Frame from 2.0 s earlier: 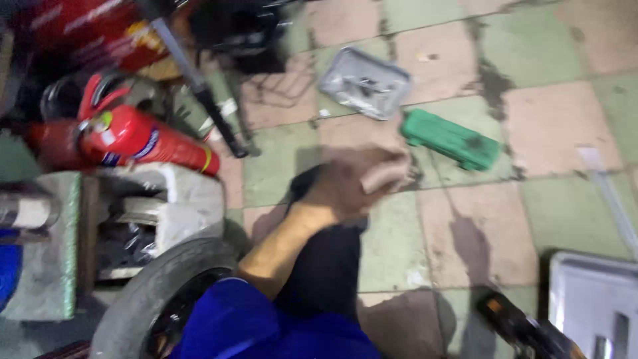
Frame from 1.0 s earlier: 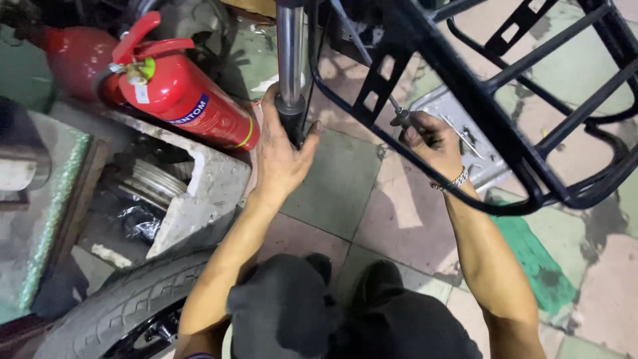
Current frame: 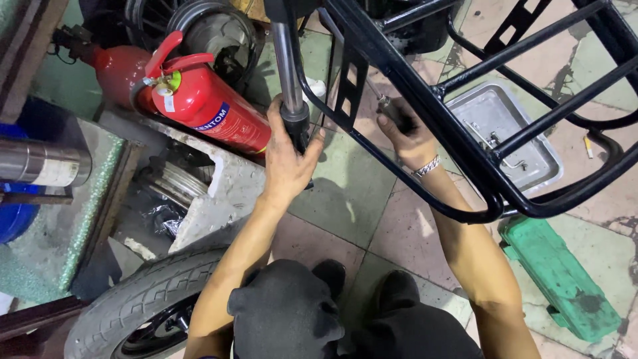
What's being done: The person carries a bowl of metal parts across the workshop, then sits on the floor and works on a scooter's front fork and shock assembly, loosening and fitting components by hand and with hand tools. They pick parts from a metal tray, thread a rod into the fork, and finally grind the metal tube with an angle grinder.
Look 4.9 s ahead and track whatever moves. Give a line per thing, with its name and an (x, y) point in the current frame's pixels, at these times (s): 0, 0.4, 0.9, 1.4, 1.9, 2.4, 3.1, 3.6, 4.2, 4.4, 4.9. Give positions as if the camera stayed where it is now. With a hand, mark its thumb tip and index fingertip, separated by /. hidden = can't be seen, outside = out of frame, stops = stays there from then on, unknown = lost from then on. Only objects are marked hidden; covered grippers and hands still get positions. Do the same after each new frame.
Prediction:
chrome and black fork leg: (293, 98) (292, 97) (294, 104) (293, 105) (298, 119) (317, 176) (424, 223) hidden hidden hidden hidden
large flathead screwdriver with brownish handle: (379, 96) (369, 86) (378, 79) (395, 61) (398, 52) (410, 89) (542, 284) hidden hidden hidden hidden
black rubber fork dust seal ring: (294, 112) (293, 110) (295, 116) (293, 116) (297, 132) (316, 182) (415, 227) hidden hidden hidden hidden
left hand: (319, 132)/(278, 93) (320, 130)/(282, 89) (312, 140)/(286, 106) (313, 132)/(287, 104) (313, 148)/(293, 123) (327, 202)/(327, 185) (383, 245)/(399, 224) unknown
right hand: (380, 117)/(387, 107) (368, 115)/(379, 124) (370, 109)/(397, 127) (394, 85)/(404, 89) (401, 80)/(402, 76) (402, 93)/(411, 104) (501, 295)/(492, 299) unknown

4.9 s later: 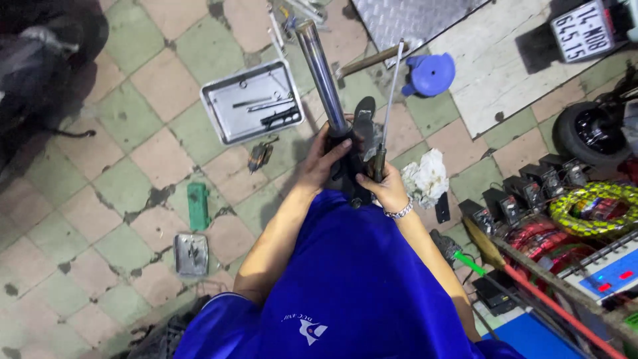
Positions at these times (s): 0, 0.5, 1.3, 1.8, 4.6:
chrome and black fork leg: (336, 118) outside (385, 46) (334, 69) (325, 67)
large flathead screwdriver with brownish handle: (387, 120) outside outside (326, 39) (322, 52)
black rubber fork dust seal ring: (340, 132) outside (390, 41) (336, 68) (328, 68)
left hand: (350, 143)/(351, 118) outside (384, 41)/(381, 42) (332, 66)/(335, 66) (333, 62)/(322, 67)
right hand: (357, 177)/(363, 168) (460, 7)/(459, 24) outside (349, 30)/(345, 27) outside

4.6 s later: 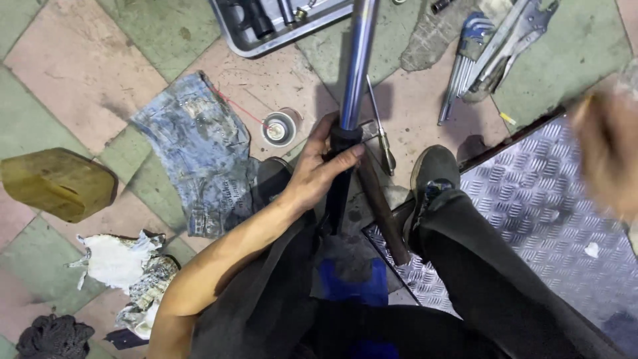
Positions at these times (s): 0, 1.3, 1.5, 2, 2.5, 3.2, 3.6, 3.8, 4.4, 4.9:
chrome and black fork leg: (348, 125) (344, 128) (345, 128) (342, 132) (345, 132) (334, 107) (413, 138) (404, 128) (377, 152) (352, 171)
thin screwdriver with yellow and black handle: (588, 106) (437, 195) (438, 195) (436, 201) (434, 200) (412, 178) (424, 169) (456, 138) (454, 48) (441, 73)
black rubber fork dust seal ring: (346, 135) (342, 140) (344, 142) (340, 145) (343, 146) (335, 120) (411, 142) (404, 132) (423, 60) hidden
left hand: (360, 152)/(348, 114) (367, 167)/(346, 121) (363, 168)/(347, 125) (362, 170)/(345, 124) (366, 174)/(348, 123) (357, 130)/(343, 116) (406, 179)/(394, 141) (407, 180)/(391, 133) (390, 175)/(368, 157) (365, 182)/(350, 169)
right hand: (553, 165)/(560, 159) (468, 219)/(466, 216) (467, 218)/(461, 208) (468, 222)/(468, 229) (471, 220)/(476, 235) (429, 195)/(427, 201) (426, 159)/(421, 170) (436, 150)/(434, 137) (429, 54)/(429, 38) outside

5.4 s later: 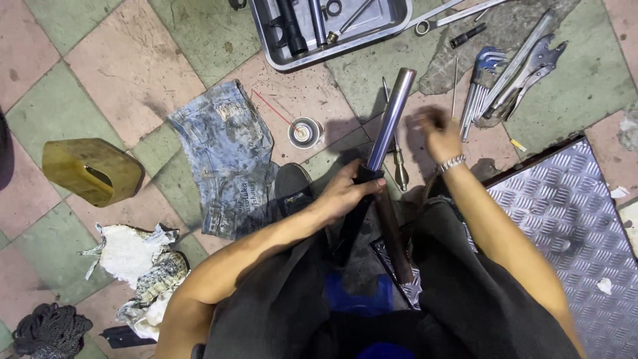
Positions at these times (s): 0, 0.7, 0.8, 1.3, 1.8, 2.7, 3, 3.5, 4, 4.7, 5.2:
chrome and black fork leg: (373, 170) (386, 203) (385, 218) (374, 288) outside outside outside outside outside stops
left hand: (384, 181)/(378, 173) (382, 214)/(386, 177) (385, 222)/(389, 184) (362, 260)/(381, 219) (345, 293)/(361, 246) outside outside/(634, 151) outside outside outside outside
right hand: (424, 119)/(425, 116) (399, 222)/(393, 205) (403, 237)/(394, 214) (396, 331)/(386, 314) outside/(393, 358) unknown

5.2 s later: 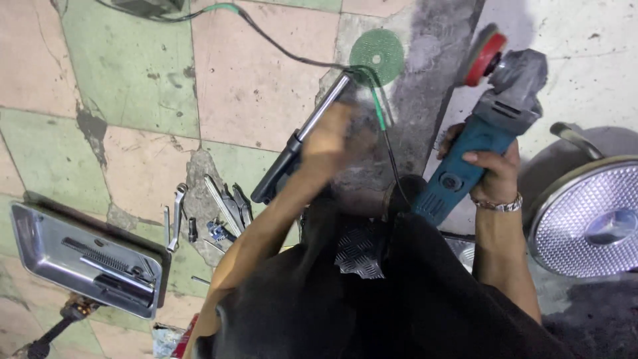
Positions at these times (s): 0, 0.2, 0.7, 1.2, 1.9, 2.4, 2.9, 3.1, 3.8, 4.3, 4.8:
chrome and black fork leg: (299, 138) (303, 132) (261, 111) (266, 114) (260, 113) (271, 114) (272, 113) (267, 112) (263, 117) (265, 121) (265, 125)
blue angle grinder with red wire cup brush: (485, 140) (474, 138) (438, 164) (385, 186) (384, 181) (391, 187) (404, 177) (403, 179) (395, 180) (388, 181) (404, 183)
left hand: (371, 136)/(358, 110) (322, 125)/(311, 104) (288, 97)/(273, 110) (291, 102)/(275, 117) (287, 97)/(273, 115) (300, 103)/(286, 112) (300, 114)/(291, 109) (293, 110)/(288, 109) (295, 108)/(281, 111) (298, 111)/(281, 117) (299, 128)/(288, 117)
right hand: (472, 156)/(469, 120) (462, 159)/(462, 127) (424, 200)/(434, 160) (381, 222)/(392, 177) (380, 220)/(389, 172) (386, 221)/(401, 177) (392, 213)/(412, 169) (392, 216)/(413, 173) (386, 216)/(403, 173) (384, 218)/(397, 174) (394, 222)/(410, 173)

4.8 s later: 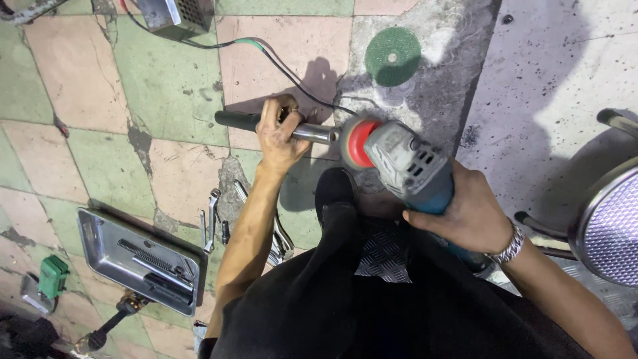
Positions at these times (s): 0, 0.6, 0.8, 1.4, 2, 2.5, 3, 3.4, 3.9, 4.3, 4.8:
chrome and black fork leg: (277, 127) (283, 129) (285, 133) (294, 139) (295, 140) (294, 141) (294, 142) (292, 145) (292, 148) (279, 150) (283, 151)
left hand: (312, 129)/(300, 118) (320, 119)/(310, 124) (320, 135)/(310, 125) (325, 141)/(318, 128) (329, 143)/(324, 131) (330, 151)/(325, 132) (329, 150)/(327, 132) (327, 147)/(321, 132) (325, 153)/(316, 135) (315, 134)/(300, 137) (318, 137)/(305, 140)
right hand: (406, 217)/(423, 168) (402, 214)/(423, 163) (407, 210)/(424, 156) (408, 207)/(429, 159) (409, 206)/(436, 160) (410, 208)/(433, 166) (409, 208)/(435, 166) (417, 210)/(440, 162) (408, 211)/(426, 166) (401, 214)/(421, 168) (401, 211)/(419, 166)

